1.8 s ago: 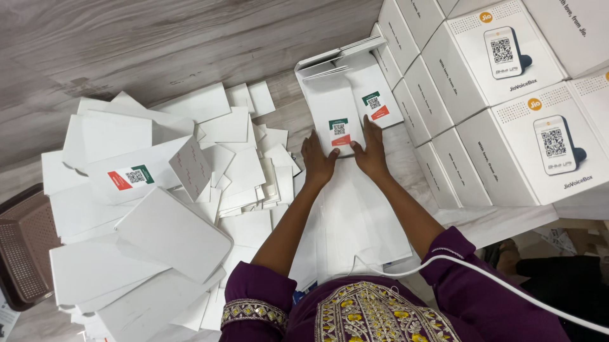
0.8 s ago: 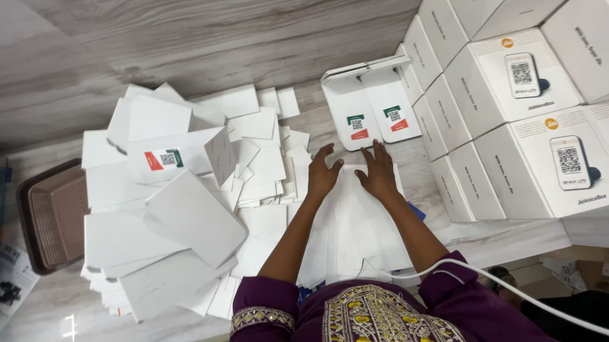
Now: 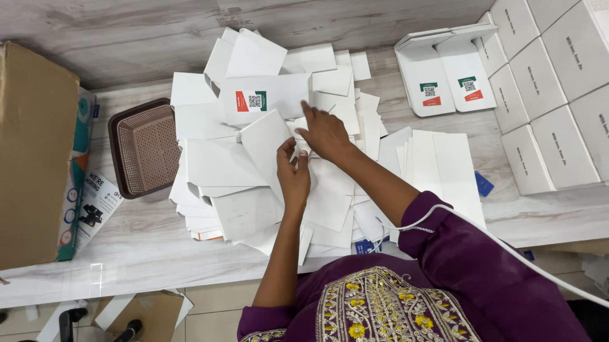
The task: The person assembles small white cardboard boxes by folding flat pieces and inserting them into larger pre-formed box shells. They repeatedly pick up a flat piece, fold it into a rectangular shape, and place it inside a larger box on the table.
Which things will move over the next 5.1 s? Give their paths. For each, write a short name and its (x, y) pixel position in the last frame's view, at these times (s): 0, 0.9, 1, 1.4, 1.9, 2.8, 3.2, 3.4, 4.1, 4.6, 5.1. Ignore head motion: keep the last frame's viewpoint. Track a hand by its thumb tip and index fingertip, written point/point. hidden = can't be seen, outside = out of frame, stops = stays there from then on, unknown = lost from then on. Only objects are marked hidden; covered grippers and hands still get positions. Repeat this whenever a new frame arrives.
white folded QR code stand: (266, 99) (356, 151) (350, 147) (340, 150) (339, 152) (341, 155) (341, 154) (341, 151) (358, 115) hidden hidden
white folded QR code stand: (267, 147) (267, 147) (267, 147) (280, 151) (282, 150) (289, 151) (287, 148) (284, 148) (331, 156) (352, 144) (338, 154)
white folded QR code stand: hidden hidden hidden hidden hidden hidden hidden hidden (276, 149) (283, 147) (289, 138)
left hand: (302, 151)/(292, 139) (342, 173)/(335, 157) (338, 171)/(330, 155) (286, 167)/(254, 151) (266, 149)/(254, 151) (285, 144)/(269, 149) (270, 140)/(269, 146) (261, 136)/(261, 141) (362, 167)/(364, 159) (285, 153)/(247, 144) (292, 156)/(278, 156)
right hand: (299, 133)/(303, 101) (385, 125)/(404, 99) (377, 138)/(395, 121) (355, 158)/(355, 151) (354, 159)/(355, 152) (356, 161)/(357, 153) (356, 161)/(356, 153) (356, 158)/(356, 151) (360, 157)/(351, 156) (383, 143)/(356, 142) (350, 159)/(349, 149)

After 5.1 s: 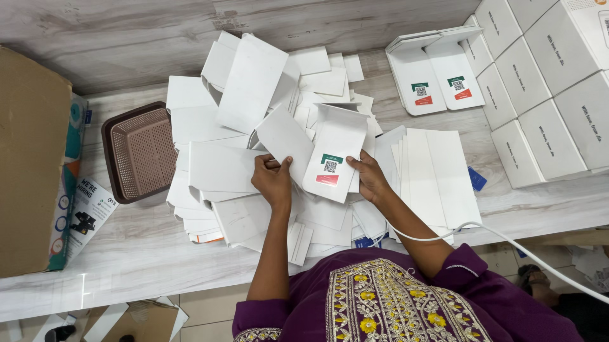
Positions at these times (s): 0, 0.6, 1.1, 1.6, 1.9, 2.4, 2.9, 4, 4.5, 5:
white folded QR code stand: (335, 154) (336, 156) (334, 136) (335, 119) (335, 119) hidden hidden hidden hidden hidden
white folded QR code stand: (285, 141) (279, 147) (335, 173) (339, 173) (337, 174) (345, 165) hidden hidden hidden hidden
white folded QR code stand: hidden hidden (278, 150) (278, 150) (283, 148) (307, 152) (341, 174) (381, 125) (466, 72) (461, 59)
left hand: (289, 157)/(275, 159) (259, 145)/(255, 146) (354, 174)/(353, 166) (330, 164)/(313, 142) (290, 161)/(253, 150) (321, 183)/(322, 157) (329, 161)/(311, 141) (375, 158)/(356, 134) (449, 107)/(436, 86) (450, 124)/(433, 70)
right hand: (347, 159)/(345, 149) (351, 155)/(346, 148) (368, 145)/(346, 145) (350, 159)/(347, 149) (350, 161)/(347, 152) (359, 149)/(350, 146) (353, 161)/(355, 144) (398, 163)/(406, 138) (464, 119)/(481, 101) (461, 117)/(462, 89)

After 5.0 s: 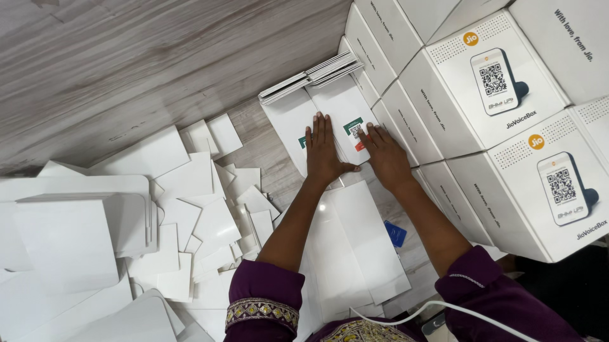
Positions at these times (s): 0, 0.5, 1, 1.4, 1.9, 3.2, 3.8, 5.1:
white folded QR code stand: (344, 114) (346, 106) (347, 111) (344, 113) (337, 143) stops
white folded QR code stand: (67, 242) (67, 242) (67, 242) (67, 242) (67, 242) (221, 288) (235, 280) (233, 275)
white folded QR code stand: outside outside outside outside outside outside outside (94, 332)
left hand: (360, 172)/(325, 117) (355, 158)/(325, 115) (346, 216)/(343, 203) (308, 287)/(305, 266) (192, 287)/(170, 272) (253, 293)/(250, 285) outside outside
right hand: (371, 161)/(361, 132) (357, 158)/(354, 132) (339, 154)/(354, 127) (341, 142)/(351, 119) (247, 239)/(250, 222) (246, 259)/(241, 265) (247, 273)/(254, 254) (255, 275)/(259, 252)

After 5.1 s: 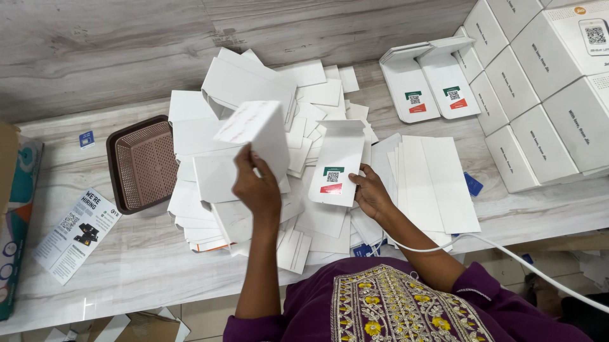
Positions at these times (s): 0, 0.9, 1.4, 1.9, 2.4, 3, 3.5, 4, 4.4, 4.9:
white folded QR code stand: (338, 163) (351, 155) hidden hidden hidden hidden hidden hidden hidden hidden
white folded QR code stand: (262, 138) (327, 186) (327, 191) (335, 165) (346, 161) (352, 132) (348, 127) hidden hidden hidden
white folded QR code stand: (217, 176) (217, 176) (217, 176) (230, 180) (233, 168) (339, 179) (346, 182) (336, 182) (367, 148) (416, 83)
left hand: (254, 154)/(249, 145) (322, 189)/(303, 173) (327, 198)/(319, 183) (275, 196)/(248, 196) (255, 174)/(237, 173) (343, 205)/(343, 181) (338, 190)/(313, 162) (323, 200)/(320, 189) (354, 186)/(343, 169) (415, 131)/(389, 100)
right hand: (349, 174)/(351, 165) (343, 189)/(346, 172) (342, 194)/(346, 179) (341, 184)/(342, 172) (351, 181)/(351, 166) (375, 165)/(358, 166) (353, 185)/(354, 170) (346, 199)/(344, 192) (375, 185)/(379, 161) (419, 132)/(438, 97)

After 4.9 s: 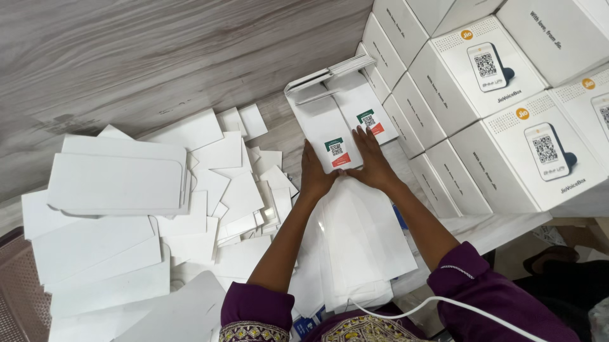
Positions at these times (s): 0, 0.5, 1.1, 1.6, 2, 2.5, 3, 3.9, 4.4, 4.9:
white folded QR code stand: (181, 312) (181, 312) (181, 312) (198, 298) (196, 284) (244, 280) (285, 243) (285, 243) (284, 233) (270, 197)
white folded QR code stand: (114, 183) (114, 183) (114, 183) (114, 183) (114, 183) (114, 183) (114, 183) (120, 197) (59, 324) (254, 291)
left hand: (342, 171)/(307, 142) (341, 166)/(312, 133) (315, 262)/(302, 234) outside/(144, 337) outside/(134, 331) (221, 317)/(215, 304) (167, 231)/(163, 223) (120, 204)/(134, 214) (65, 319)/(62, 314) (282, 279)/(271, 257)
right hand: (346, 173)/(356, 133) (353, 160)/(346, 137) (310, 237)/(309, 217) (258, 299)/(253, 279) (259, 309)/(251, 285) (253, 313)/(246, 282) (284, 255)/(283, 241) (283, 253)/(283, 241) (290, 244)/(289, 232) (283, 240)/(271, 238)

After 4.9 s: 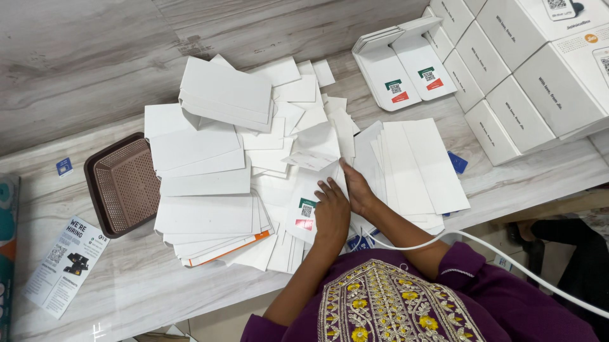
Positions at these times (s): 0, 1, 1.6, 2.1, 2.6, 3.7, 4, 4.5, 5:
white folded QR code stand: (314, 195) (340, 199) (310, 158) (314, 153) (315, 152) hidden hidden hidden hidden
white folded QR code stand: (226, 95) (226, 95) (226, 95) (221, 120) (178, 143) (318, 200) (326, 199) (307, 164) (309, 163)
white folded QR code stand: hidden hidden hidden hidden (225, 96) (225, 96) (225, 96) (225, 96) (205, 116)
left hand: (334, 198)/(327, 176) (312, 184)/(301, 178) (238, 137)/(224, 132) (224, 136)/(226, 140) (208, 178)/(201, 175) (309, 188)/(297, 170) (308, 189)/(297, 177) (246, 133)/(236, 134) (220, 138)/(221, 142)
right hand: (340, 161)/(326, 164) (327, 194)/(322, 176) (321, 184)/(323, 165) (321, 179)/(324, 162) (323, 179)/(327, 159) (323, 180)/(323, 167) (324, 192)/(322, 180) (317, 183)/(320, 171) (319, 183)/(321, 170)

